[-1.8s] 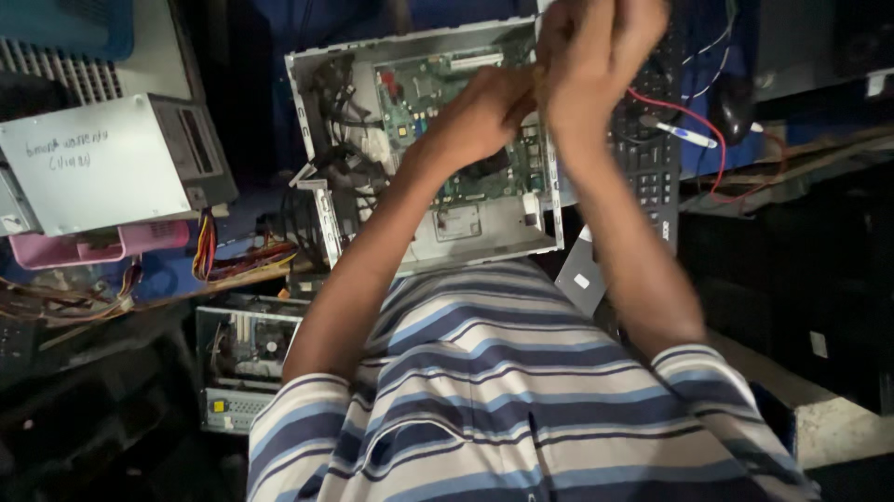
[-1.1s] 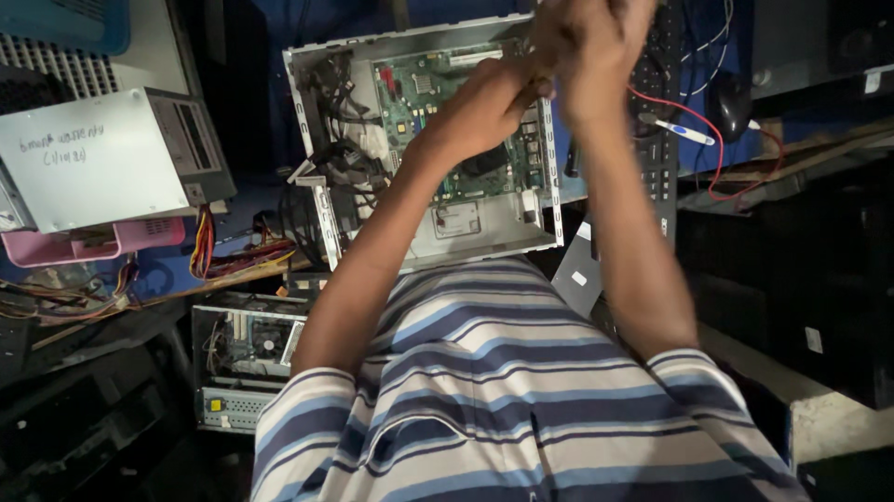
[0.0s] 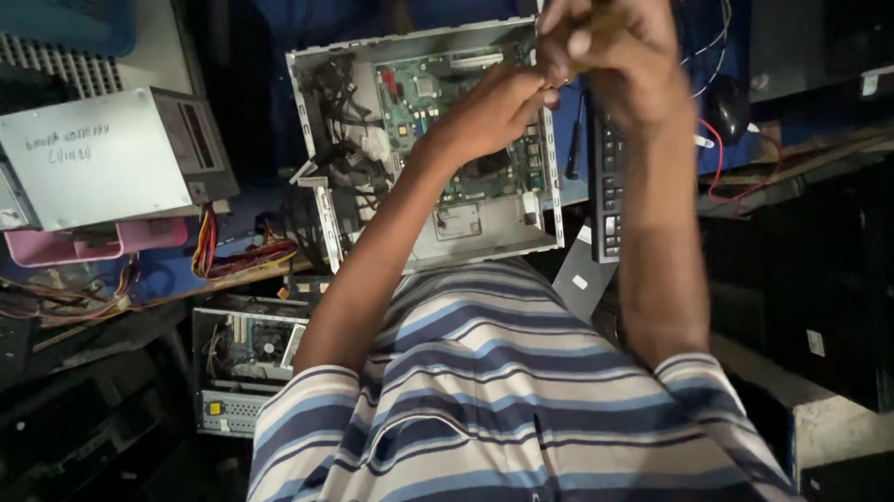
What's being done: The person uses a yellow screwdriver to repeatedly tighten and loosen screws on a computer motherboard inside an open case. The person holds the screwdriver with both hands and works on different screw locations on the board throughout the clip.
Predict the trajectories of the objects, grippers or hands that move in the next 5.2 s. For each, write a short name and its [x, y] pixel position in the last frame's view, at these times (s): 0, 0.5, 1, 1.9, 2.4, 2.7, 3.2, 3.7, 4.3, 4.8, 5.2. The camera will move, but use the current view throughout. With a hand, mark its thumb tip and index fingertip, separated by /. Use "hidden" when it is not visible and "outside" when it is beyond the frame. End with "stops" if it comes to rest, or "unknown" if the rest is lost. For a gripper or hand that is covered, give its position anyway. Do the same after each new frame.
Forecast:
yellow screwdriver: [567, 67] [550, 75] [552, 64] [541, 78] [540, 71] [558, 64] [547, 71] [552, 78] [546, 59] [550, 66] [568, 132]
left hand: [551, 97]/[551, 93] [539, 101]/[556, 72] [535, 94]/[557, 75] [526, 99]/[543, 78] [528, 94]/[539, 85] [533, 96]/[548, 77] [537, 97]/[547, 84] [541, 101]/[528, 101] [530, 98]/[526, 93] [540, 95]/[542, 78] [553, 150]/[562, 136]
right hand: [574, 26]/[558, 29] outside/[595, 9] outside/[560, 5] [600, 7]/outside unknown

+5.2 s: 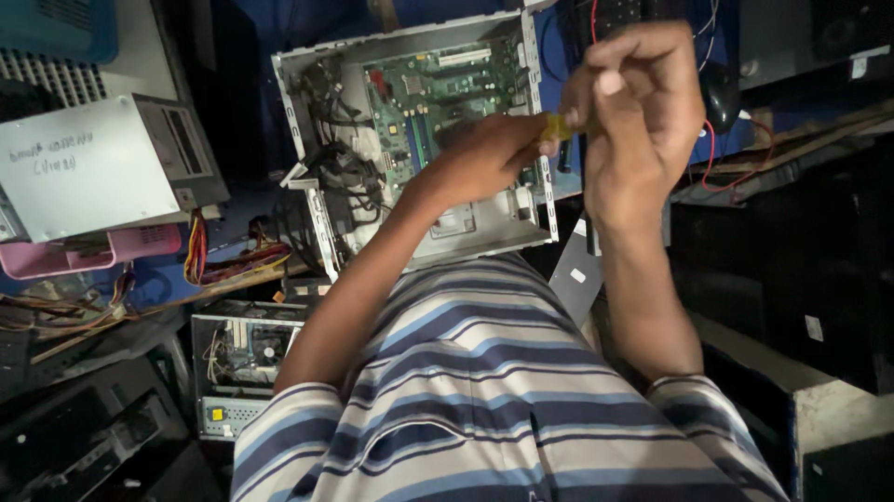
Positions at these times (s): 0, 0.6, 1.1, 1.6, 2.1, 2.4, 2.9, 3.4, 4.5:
yellow screwdriver: [556, 128] [553, 142] [501, 68] [449, 58] [433, 69] [421, 74] [445, 75] [452, 81] [455, 82]
left hand: [543, 147]/[552, 133] [543, 156]/[549, 146] [521, 102]/[527, 102] [492, 68]/[499, 75] [482, 70]/[488, 67] [477, 72]/[486, 68] [494, 73]/[502, 71] [496, 74]/[507, 73] [501, 73]/[511, 76]
right hand: [605, 71]/[607, 65] [599, 98]/[600, 90] [736, 36]/[733, 14] [768, 18]/[768, 10] [685, 83]/[685, 76] [683, 85]/[681, 81] [672, 90]/[671, 83] [667, 94]/[665, 90] [665, 92]/[664, 90]

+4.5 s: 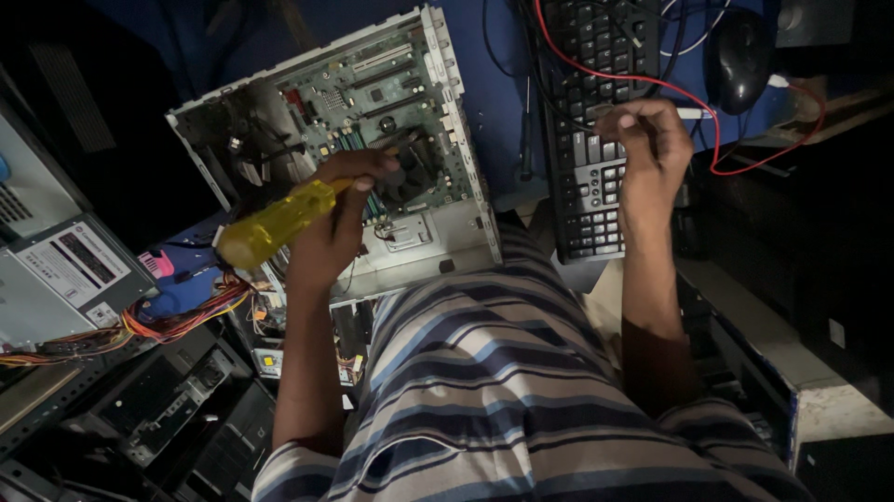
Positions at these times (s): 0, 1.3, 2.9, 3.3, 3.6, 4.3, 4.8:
yellow screwdriver: [304, 205] [286, 222] [411, 171] [418, 161] [421, 168] [401, 164] [408, 133]
left hand: [366, 173]/[380, 172] [346, 176]/[351, 160] [430, 159]/[433, 152] [423, 165]/[432, 152] [412, 176]/[418, 165] [416, 169]/[412, 152] [419, 154]/[422, 147]
right hand: [621, 118]/[617, 117] [251, 271]/[252, 275] [316, 217]/[295, 202] [367, 154]/[358, 180] [405, 142]/[388, 142] [395, 144]/[384, 134] [389, 153]/[385, 164]

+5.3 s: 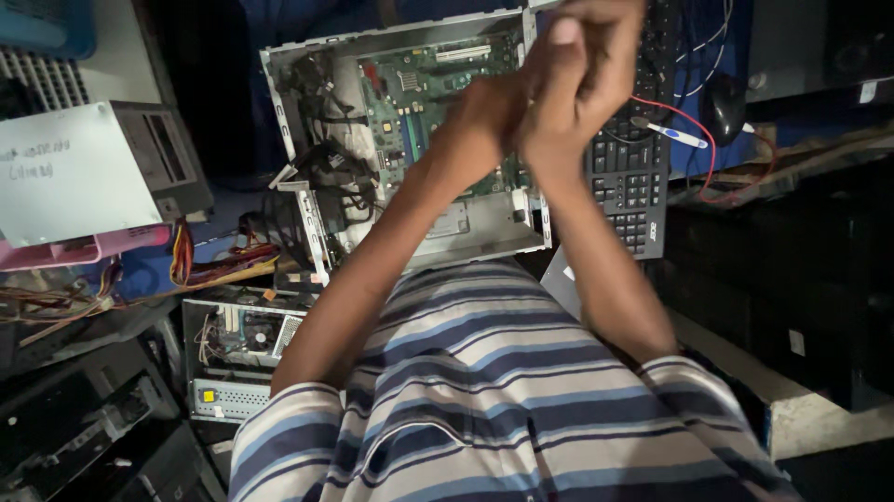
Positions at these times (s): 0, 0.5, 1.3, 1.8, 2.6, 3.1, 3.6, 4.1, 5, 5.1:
yellow screwdriver: [538, 77] [545, 64] [538, 73] [549, 106] [600, 189] [603, 187] [562, 187] [540, 158] [539, 180] [543, 182]
left hand: [527, 110]/[538, 96] [526, 98]/[527, 90] [518, 106]/[531, 92] [486, 135]/[489, 98] [465, 177]/[452, 126] [465, 177]/[452, 125] [463, 179]/[457, 127] [534, 181]/[541, 152] [521, 189]/[539, 182] [532, 185]/[552, 186]
right hand: [566, 25]/[558, 15] [554, 14]/[545, 38] [553, 25]/[551, 35] [643, 12]/[635, 8] [724, 153]/[681, 186] [730, 156]/[685, 189] [629, 145]/[609, 167] [596, 118]/[579, 136] [567, 165]/[559, 160] [551, 163]/[533, 166]

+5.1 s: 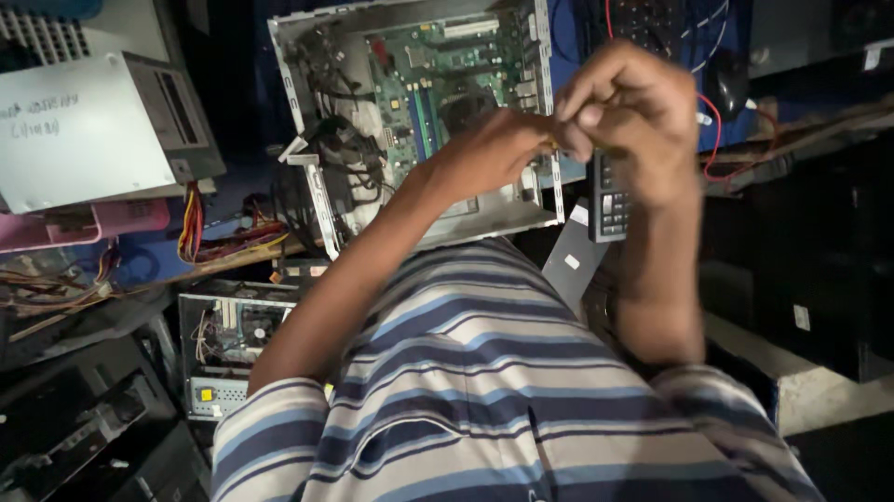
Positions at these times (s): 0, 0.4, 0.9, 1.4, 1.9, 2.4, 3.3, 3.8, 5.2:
yellow screwdriver: [570, 137] [575, 135] [572, 139] [584, 144] [575, 120] [562, 128] [575, 114] [580, 135] [522, 64]
left hand: [552, 148]/[573, 147] [549, 147]/[568, 145] [547, 154]/[565, 155] [549, 153]/[568, 140] [553, 143]/[556, 141] [537, 148]/[550, 142] [542, 143]/[546, 145] [547, 145]/[578, 132] [414, 204]/[415, 186]
right hand: [587, 104]/[568, 108] [584, 100]/[566, 126] [594, 119]/[576, 127] [643, 107]/[600, 137] [601, 114]/[594, 142] [608, 102]/[571, 120] [597, 96]/[569, 117] [647, 106]/[605, 114] outside/[583, 34]

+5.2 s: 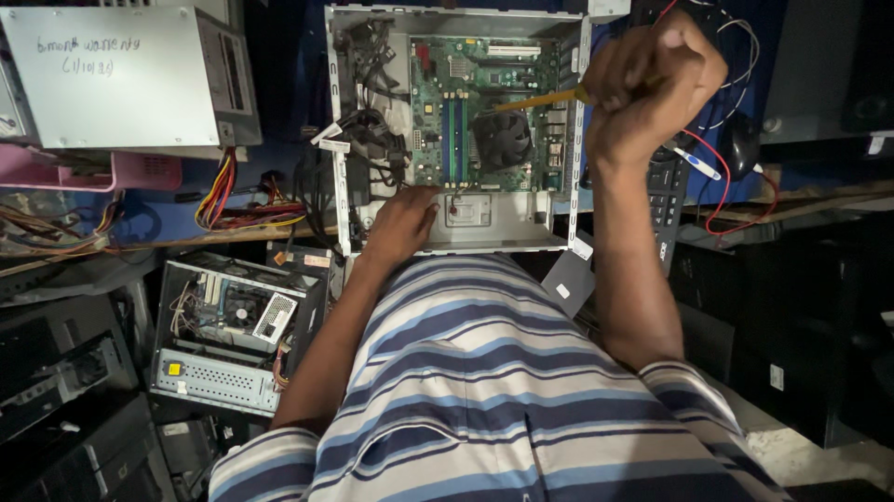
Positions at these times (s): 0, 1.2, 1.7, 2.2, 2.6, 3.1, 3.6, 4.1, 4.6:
yellow screwdriver: [580, 93] [531, 63] [557, 52] [526, 66] [526, 62] [532, 42] [551, 60] [526, 70] [530, 56]
left hand: [434, 210]/[437, 192] [528, 82]/[523, 83] [535, 87]/[539, 81] [516, 93]/[516, 81] [525, 81]/[535, 76] [515, 86]/[520, 74] [528, 98]/[533, 79] [520, 93]/[528, 89] [516, 91]/[521, 85]
right hand: [678, 40]/[642, 77] [547, 14]/[551, 34] [564, 20]/[540, 46] outside/[542, 29] [526, 16]/[525, 37] outside/[517, 24] [604, 3]/[556, 48] [526, 29]/[540, 60] [522, 12]/[524, 44]

